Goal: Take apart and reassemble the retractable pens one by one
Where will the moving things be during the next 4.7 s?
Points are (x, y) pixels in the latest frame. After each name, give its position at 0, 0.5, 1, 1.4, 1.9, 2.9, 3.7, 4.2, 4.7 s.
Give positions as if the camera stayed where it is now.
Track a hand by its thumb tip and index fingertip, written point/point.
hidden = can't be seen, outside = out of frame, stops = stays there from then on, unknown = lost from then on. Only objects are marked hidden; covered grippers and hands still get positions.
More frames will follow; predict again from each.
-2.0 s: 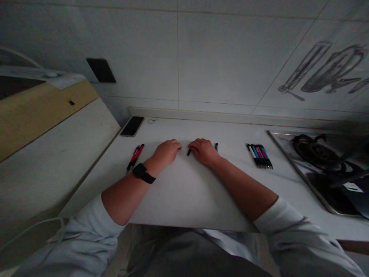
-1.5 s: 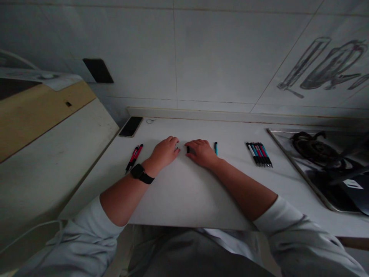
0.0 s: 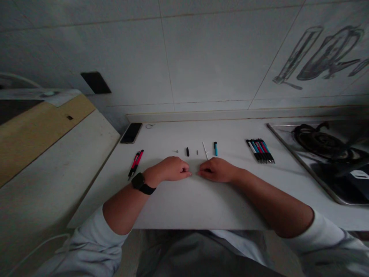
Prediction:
black pen grip section: (187, 152) (187, 152) (185, 152) (200, 147) (200, 146) (198, 149) (197, 149) (197, 149) (192, 151)
silver pen tip: (176, 152) (176, 152) (183, 149) (188, 147) (193, 146) (192, 149) (192, 149) hidden hidden
left hand: (190, 175)/(182, 177) (178, 152)/(180, 144) (176, 151)/(179, 152) (188, 151)/(188, 148) (192, 148)/(193, 146) (192, 149)/(192, 152) (192, 149)/(192, 150) (192, 150)/(192, 153) (194, 153)/(194, 152)
right hand: (200, 174)/(207, 177) (203, 150)/(197, 147) (188, 150)/(185, 151) (203, 150)/(199, 148) (204, 148)/(201, 146) (202, 150)/(200, 149) (202, 152)/(201, 149) (202, 149)/(201, 151) (199, 151)/(198, 152)

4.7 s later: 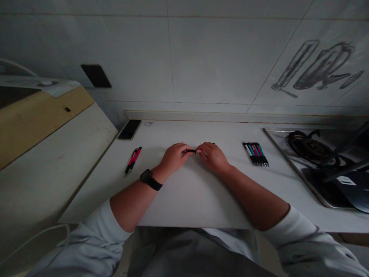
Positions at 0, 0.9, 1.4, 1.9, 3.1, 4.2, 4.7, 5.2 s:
black pen grip section: (190, 151) (190, 148) (192, 151) (190, 145) (186, 142) (189, 147) (190, 150) (194, 151)
white ink refill: (205, 156) (205, 156) (205, 156) (205, 156) hidden (202, 145) (198, 148) (201, 153)
left hand: (192, 153)/(192, 152) (190, 151)/(191, 150) (192, 153)/(192, 152) (190, 148)/(190, 148) (186, 145)/(186, 145) (187, 150)/(187, 148) (189, 151)/(189, 150) (192, 154)/(192, 153)
right hand: (198, 151)/(196, 152) (201, 147)/(198, 148) (198, 150)/(196, 148) (209, 148)/(203, 147) (195, 152)/(195, 152) (206, 145)/(202, 145) (203, 147)/(200, 148) (202, 157)/(193, 149)

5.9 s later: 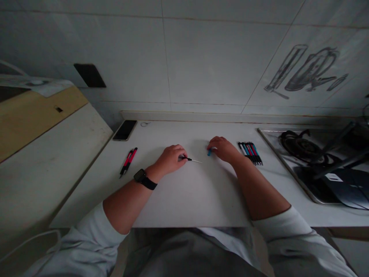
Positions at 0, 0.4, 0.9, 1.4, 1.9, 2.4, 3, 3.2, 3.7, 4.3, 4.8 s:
blue pen barrel: (210, 151) (209, 142) (194, 149) (191, 144) (191, 147) (192, 147) (196, 145) (200, 140) (208, 142) (204, 144) (198, 151)
black pen grip section: (187, 158) (187, 160) (187, 160) (187, 160) (187, 160) (187, 160) (187, 160) (187, 160) (186, 155) (183, 147) (186, 150)
white ink refill: (197, 162) (197, 162) (197, 162) (197, 162) (197, 162) (197, 162) (197, 162) (197, 162) (197, 156) (193, 145) (192, 150)
left hand: (186, 159)/(186, 159) (188, 158)/(188, 154) (189, 154)/(190, 152) (187, 152)/(186, 150) (186, 153)/(186, 151) (187, 153)/(188, 151) (188, 154)/(188, 150) (187, 155)/(187, 148) (187, 156)/(187, 156) (183, 150)/(184, 148) (186, 152)/(187, 151)
right hand: (213, 149)/(208, 150) (210, 143)/(207, 143) (194, 151)/(194, 149) (203, 153)/(202, 153) (201, 143)/(202, 143) (199, 145)/(199, 144) (199, 144)/(199, 142) (204, 139)/(205, 138) (208, 137)/(207, 136) (202, 145)/(199, 144) (197, 151)/(193, 150)

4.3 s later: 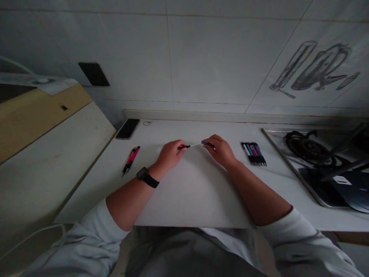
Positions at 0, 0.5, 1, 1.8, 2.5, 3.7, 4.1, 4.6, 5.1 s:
blue pen barrel: (207, 144) (201, 151) (200, 151) (201, 151) (200, 151) (200, 151) (200, 150) (209, 142) (212, 141)
black pen grip section: (186, 147) (189, 150) (192, 151) (193, 150) (192, 150) (192, 150) (193, 150) (208, 155) (210, 152)
right hand: (204, 145)/(201, 143) (200, 151)/(196, 150) (199, 153)/(195, 152) (198, 152)/(195, 151) (199, 152)/(196, 151) (199, 152)/(196, 152) (201, 152)/(197, 151) (211, 137)/(209, 131) (213, 135)/(215, 131)

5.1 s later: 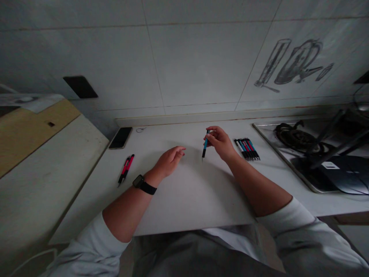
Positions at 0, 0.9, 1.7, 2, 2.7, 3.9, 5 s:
blue pen barrel: (206, 142) (245, 126) (235, 143) stops
black pen grip section: (204, 152) (241, 135) hidden hidden hidden (242, 157) (242, 157)
right hand: (206, 135)/(208, 131) (246, 118)/(251, 113) (232, 143)/(236, 142) (232, 143)/(236, 140) (233, 141)/(236, 140) (200, 157)/(201, 160) (190, 162)/(194, 165)

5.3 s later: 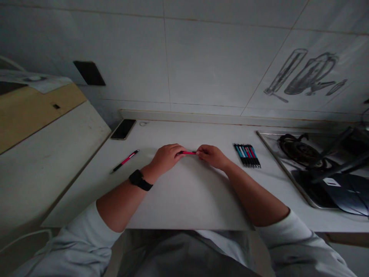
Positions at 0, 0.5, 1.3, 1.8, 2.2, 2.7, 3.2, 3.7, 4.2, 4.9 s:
red pen barrel: (189, 152) (191, 152) (193, 151) (194, 150) (194, 150) (194, 150) (193, 152) (193, 152) (209, 146) (210, 147)
left hand: (185, 155)/(187, 153) (183, 152)/(185, 153) (182, 153)/(182, 149) (182, 151)/(180, 152) (181, 151)/(180, 150) (181, 152)/(181, 153) (184, 156)/(186, 151) (182, 154)/(185, 153) (177, 152)/(180, 152) (177, 153)/(180, 152)
right hand: (196, 154)/(198, 158) (197, 153)/(196, 157) (198, 152)/(197, 155) (199, 152)/(198, 155) (199, 151)/(198, 155) (199, 152)/(197, 155) (197, 153)/(196, 156) (198, 153)/(195, 154) (211, 145)/(211, 146) (213, 145)/(212, 146)

